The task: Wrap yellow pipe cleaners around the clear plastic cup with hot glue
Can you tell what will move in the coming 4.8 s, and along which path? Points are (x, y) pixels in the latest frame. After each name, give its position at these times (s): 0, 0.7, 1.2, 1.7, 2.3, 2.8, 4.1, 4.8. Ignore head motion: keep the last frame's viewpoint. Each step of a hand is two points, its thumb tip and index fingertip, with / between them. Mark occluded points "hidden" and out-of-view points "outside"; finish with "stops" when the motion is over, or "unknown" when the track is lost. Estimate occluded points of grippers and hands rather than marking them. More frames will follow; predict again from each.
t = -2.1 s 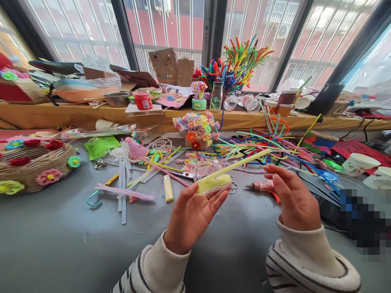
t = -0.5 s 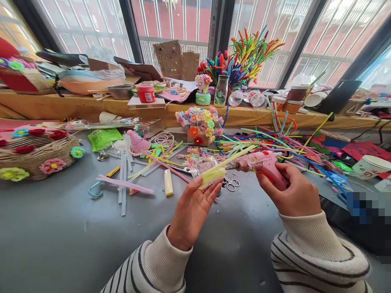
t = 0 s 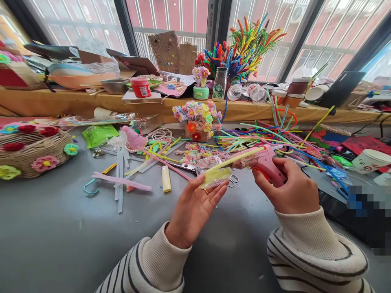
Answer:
pink hot glue gun: (264, 162) (265, 161) (266, 160) (267, 160) (270, 159) (274, 160) (284, 160) (290, 160)
right hand: (253, 169)/(270, 161) (254, 171)/(272, 162) (254, 171)/(273, 163) (256, 171)/(274, 163) (261, 170)/(275, 163) (264, 170)/(280, 163) (272, 171)/(287, 164) (276, 171)/(293, 166)

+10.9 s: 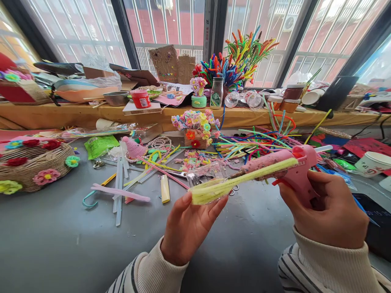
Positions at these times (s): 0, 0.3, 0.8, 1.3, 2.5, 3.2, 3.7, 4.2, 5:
clear plastic cup wrapped with yellow pipe cleaner: (209, 187) (209, 187) (206, 182) (210, 185) (224, 211) (227, 228) (227, 230) (224, 211) (223, 211)
pink hot glue gun: (294, 168) (294, 168) (283, 171) (266, 191) (264, 188) stops
left hand: (189, 190)/(213, 178) (190, 190)/(213, 178) (187, 186)/(207, 169) (195, 187)/(212, 177) (202, 216)/(227, 187) (198, 233)/(231, 197) (195, 236)/(231, 197) (198, 212)/(231, 191) (197, 208)/(231, 189)
right hand: (279, 181)/(298, 174) (279, 181)/(300, 173) (275, 180)/(290, 177) (265, 182)/(274, 178) (307, 216)/(301, 218) (291, 220)/(289, 221) (282, 217)/(280, 219) (260, 204)/(259, 208) (260, 205)/(258, 209)

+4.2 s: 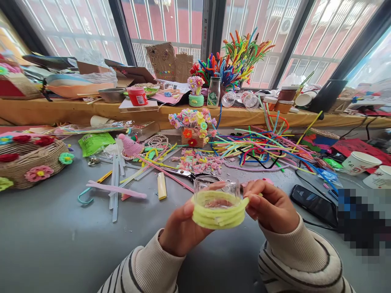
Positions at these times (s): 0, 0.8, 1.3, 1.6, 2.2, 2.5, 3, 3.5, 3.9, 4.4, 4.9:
clear plastic cup wrapped with yellow pipe cleaner: (219, 205) (218, 205) (217, 211) (218, 209) (222, 208) (223, 200) (223, 204) (224, 207) (226, 209) (228, 214) (232, 217)
left hand: (194, 206)/(225, 187) (193, 202)/(226, 185) (187, 202)/(230, 192) (190, 197)/(231, 191) (199, 191)/(232, 196) (200, 185)/(228, 193) (201, 188)/(226, 192) (202, 189)/(230, 194) (204, 189)/(228, 189) (206, 193)/(228, 189) (208, 198)/(230, 193)
right hand: (252, 198)/(252, 202) (253, 199)/(250, 203) (258, 214)/(255, 215) (258, 222)/(258, 222) (251, 224)/(240, 197) (245, 215)/(239, 193) (243, 221)/(244, 204) (246, 229)/(248, 213) (247, 228)/(248, 213) (247, 239)/(249, 221) (249, 240)/(253, 225)

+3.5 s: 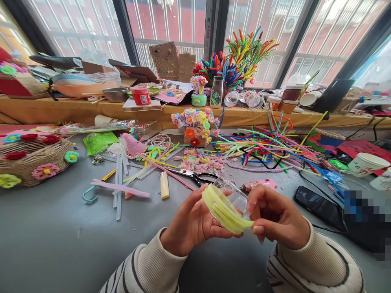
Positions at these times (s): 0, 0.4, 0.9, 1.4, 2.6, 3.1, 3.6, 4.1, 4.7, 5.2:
clear plastic cup wrapped with yellow pipe cleaner: (227, 207) (229, 209) (231, 214) (235, 217) (233, 187) (224, 192) stops
left hand: (205, 188)/(233, 194) (208, 189)/(232, 189) (209, 192)/(231, 189) (211, 197)/(233, 193) (215, 186)/(219, 181) (216, 186)/(221, 183) stops
right hand: (250, 229)/(252, 213) (251, 229)/(252, 214) (251, 240)/(253, 221) (253, 241)/(256, 226) (243, 205)/(250, 203) (232, 207)/(241, 205) stops

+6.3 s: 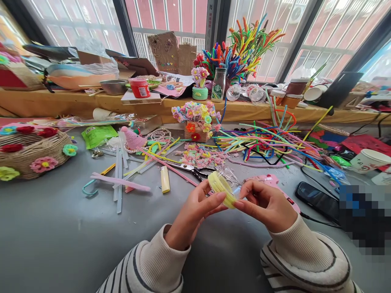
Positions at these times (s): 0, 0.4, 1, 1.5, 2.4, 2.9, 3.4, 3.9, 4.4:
clear plastic cup wrapped with yellow pipe cleaner: (224, 189) (223, 189) (223, 188) (223, 188) (222, 187) (216, 180) (195, 166) (190, 163) (198, 169)
pink hot glue gun: (268, 180) (268, 180) (268, 180) (268, 180) (268, 180) (268, 180) (265, 183) (267, 183) (265, 166)
left hand: (227, 191)/(228, 180) (227, 192)/(227, 180) (225, 190)/(227, 183) (229, 194)/(229, 182) (227, 192)/(228, 184) (215, 182)/(222, 178) (187, 169)/(204, 169) (180, 169)/(201, 167) (188, 172)/(208, 174)
right hand: (232, 203)/(241, 202) (231, 203)/(240, 202) (233, 202)/(240, 201) (233, 203)/(241, 201) (232, 202)/(237, 198) (244, 189)/(242, 178) (266, 183)/(280, 186) (266, 187)/(276, 187) (256, 174)/(273, 168)

